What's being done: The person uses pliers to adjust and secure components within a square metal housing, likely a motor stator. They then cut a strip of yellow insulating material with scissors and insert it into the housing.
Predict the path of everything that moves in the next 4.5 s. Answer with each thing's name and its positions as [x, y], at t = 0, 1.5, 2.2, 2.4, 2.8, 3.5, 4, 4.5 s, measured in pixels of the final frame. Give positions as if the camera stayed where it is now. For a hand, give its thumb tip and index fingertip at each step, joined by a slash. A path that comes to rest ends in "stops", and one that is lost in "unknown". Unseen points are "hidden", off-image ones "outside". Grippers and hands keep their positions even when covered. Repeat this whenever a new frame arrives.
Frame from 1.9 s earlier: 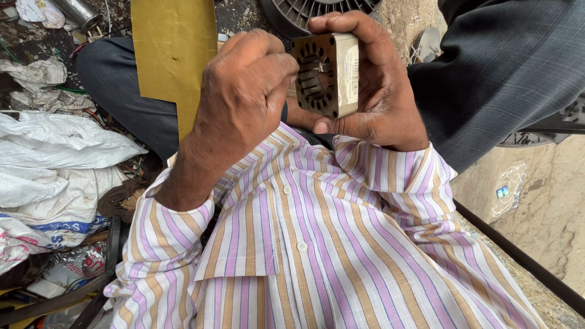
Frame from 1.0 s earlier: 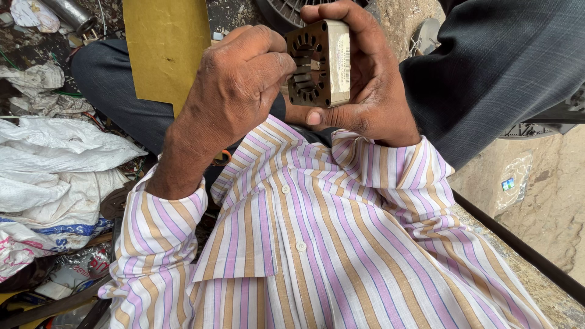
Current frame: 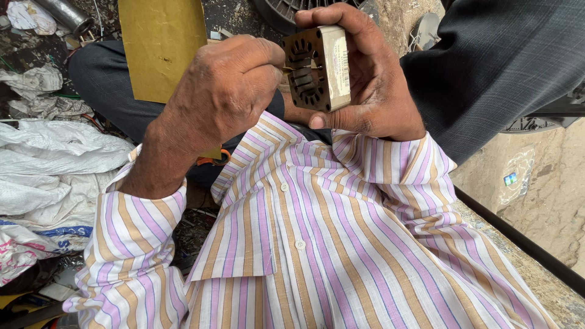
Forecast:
square metal motor stator: [316, 69] outside outside outside outside stops
small yellow insulation strip: [285, 70] [233, 64] [221, 59] [220, 58] [196, 65] [194, 76] [160, 91] [189, 64]
orange-handled scissors: [213, 160] [213, 160] [213, 160] [213, 160] [213, 160] hidden hidden [258, 113]
left hand: [277, 74]/[269, 79] [226, 71]/[226, 62] [240, 71]/[232, 62] [242, 68]/[240, 66] [192, 65]/[149, 19] [197, 78]/[141, 21] [167, 101]/[159, 91] [212, 88]/[204, 75]
right hand: [310, 128]/[323, 23] [293, 2]/outside [254, 60]/[259, 56] [252, 75]/[261, 76] [239, 171]/[223, 161] [214, 170]/[197, 164] [229, 164]/[215, 154] [274, 148]/[248, 104]

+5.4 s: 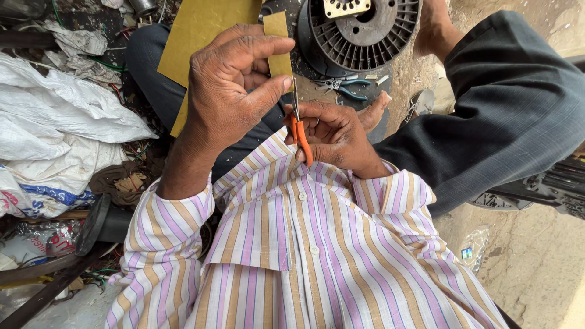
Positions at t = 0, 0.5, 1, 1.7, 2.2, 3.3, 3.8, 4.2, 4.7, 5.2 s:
small yellow insulation strip: [279, 48] [282, 50] [285, 59] [288, 55] [281, 51] [293, 58] [298, 79] [302, 89] [301, 100] [273, 91]
orange-handled scissors: [298, 123] [299, 125] [296, 120] [301, 119] [299, 120] [301, 111] [301, 118] [304, 118] [302, 107] [313, 88]
left hand: [288, 77]/[285, 46] [291, 77]/[289, 46] [292, 72]/[288, 41] [298, 70]/[293, 42] [293, 72]/[289, 42] [302, 90]/[301, 55] [300, 97]/[301, 60] [305, 106]/[310, 71] [301, 114]/[305, 78] [276, 103]/[272, 70]
right hand: [300, 157]/[290, 108] [300, 157]/[292, 109] [302, 153]/[294, 107] [307, 154]/[300, 105] [302, 155]/[294, 108] [309, 142]/[300, 100] [306, 147]/[300, 104] [311, 143]/[304, 100] [308, 134]/[302, 95] [312, 121]/[317, 79]

